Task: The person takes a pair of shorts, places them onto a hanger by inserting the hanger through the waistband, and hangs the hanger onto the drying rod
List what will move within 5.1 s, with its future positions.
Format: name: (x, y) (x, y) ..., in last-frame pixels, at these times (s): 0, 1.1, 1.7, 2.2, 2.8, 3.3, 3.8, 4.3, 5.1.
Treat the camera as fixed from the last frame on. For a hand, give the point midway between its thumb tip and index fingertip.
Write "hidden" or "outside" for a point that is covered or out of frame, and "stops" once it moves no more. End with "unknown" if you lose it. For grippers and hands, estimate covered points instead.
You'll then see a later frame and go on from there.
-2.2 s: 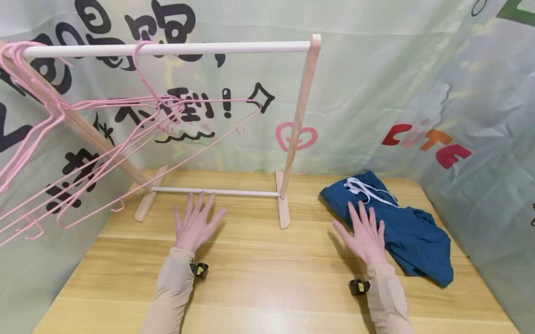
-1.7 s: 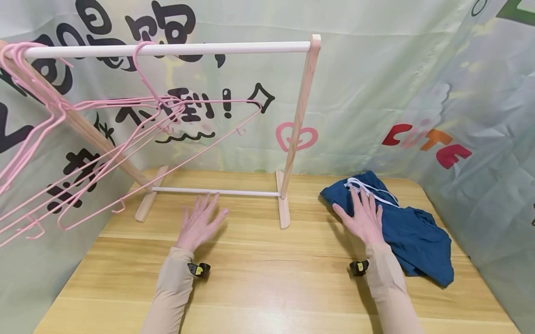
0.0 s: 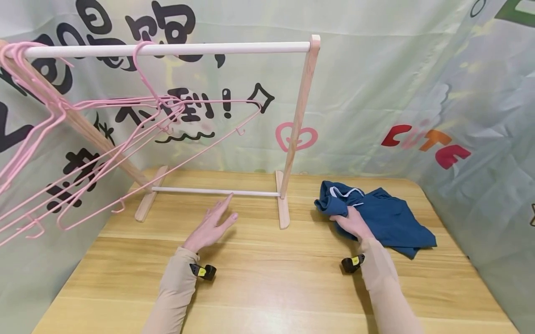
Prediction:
dark blue shorts with white drawstring: (380, 217) (346, 234) (339, 236) (336, 236) (312, 250) (311, 252) (311, 252) (309, 256) (309, 257)
right hand: (339, 215) (301, 223) (288, 232) (293, 230) (311, 218) (305, 218) (305, 217) (294, 225) (294, 237)

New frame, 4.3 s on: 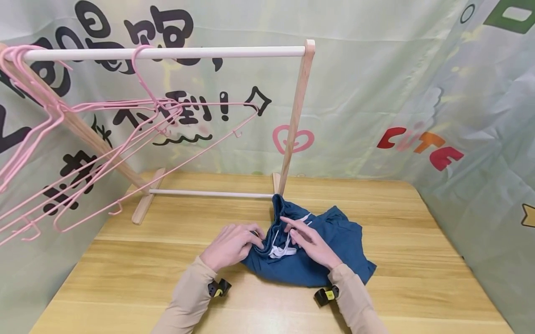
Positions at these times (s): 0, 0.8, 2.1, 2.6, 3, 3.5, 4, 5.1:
dark blue shorts with white drawstring: (306, 257) (306, 258) (306, 257) (307, 255) (302, 248) (297, 242) (288, 205) (289, 222)
left hand: (262, 246) (263, 246) (260, 242) (259, 238) (251, 229) (243, 204) (232, 158) (232, 183)
right hand: (291, 227) (291, 239) (311, 217) (320, 222) (327, 218) (344, 200) (355, 158) (346, 179)

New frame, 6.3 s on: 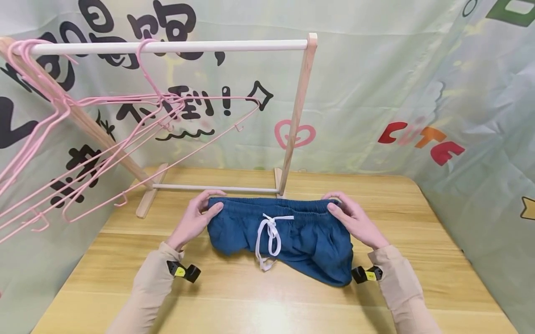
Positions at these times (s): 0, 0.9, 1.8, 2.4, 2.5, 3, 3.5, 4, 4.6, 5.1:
pink wire hanger: (162, 103) (162, 103) (162, 103) (162, 103) (162, 103) (162, 103) (165, 103) (164, 102) (154, 96) (151, 106)
left hand: (228, 201) (227, 203) (226, 220) (180, 182) (158, 174) (121, 161) (115, 158) (113, 155) (103, 152) (99, 163)

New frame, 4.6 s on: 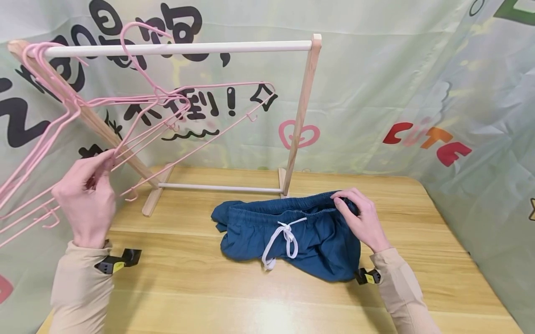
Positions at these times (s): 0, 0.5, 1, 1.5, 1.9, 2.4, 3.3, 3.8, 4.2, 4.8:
pink wire hanger: (161, 96) (158, 107) (162, 119) (158, 130) (179, 142) (203, 155) (229, 166) (230, 165) (236, 166) (241, 168)
left hand: (112, 152) (108, 162) (111, 171) (112, 176) (125, 180) (145, 185) (167, 185) (166, 179) (169, 177) (175, 180)

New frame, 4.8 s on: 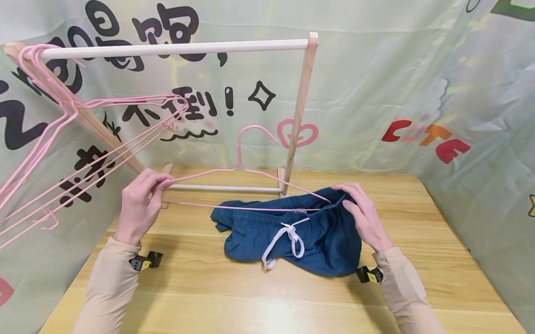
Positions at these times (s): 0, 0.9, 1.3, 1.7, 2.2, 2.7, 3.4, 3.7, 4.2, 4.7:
dark blue shorts with white drawstring: (294, 234) (295, 229) (293, 225) (291, 221) (290, 220) (297, 220) (301, 226) (305, 226) stops
pink wire hanger: (240, 168) (260, 173) (270, 172) (278, 170) (289, 168) (296, 166) (308, 174) (317, 174) (325, 176) (329, 178)
left hand: (174, 181) (194, 183) (208, 182) (215, 181) (226, 181) (234, 182) (244, 181) (259, 203) (267, 209) (256, 221)
right hand: (344, 194) (334, 183) (326, 175) (318, 171) (311, 168) (309, 166) (314, 180) (324, 179) (329, 181) (333, 182)

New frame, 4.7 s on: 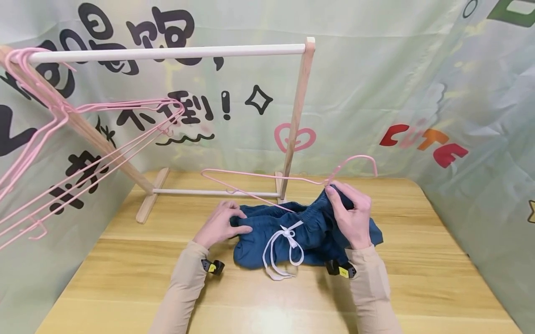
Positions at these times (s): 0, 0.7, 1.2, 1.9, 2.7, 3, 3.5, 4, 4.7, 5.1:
dark blue shorts with white drawstring: (306, 234) (303, 232) (299, 228) (294, 225) (294, 225) (294, 226) (294, 227) (295, 229) stops
pink wire hanger: (327, 183) (336, 181) (340, 182) (342, 182) (342, 185) (340, 187) (339, 188) (340, 189) (321, 193) (312, 193)
left hand: (253, 226) (238, 220) (225, 200) (215, 194) (212, 198) (212, 199) (212, 200) (212, 203) (220, 196) (234, 196)
right hand: (332, 187) (341, 184) (344, 184) (346, 186) (347, 189) (345, 190) (344, 192) (344, 193) (327, 196) (319, 195)

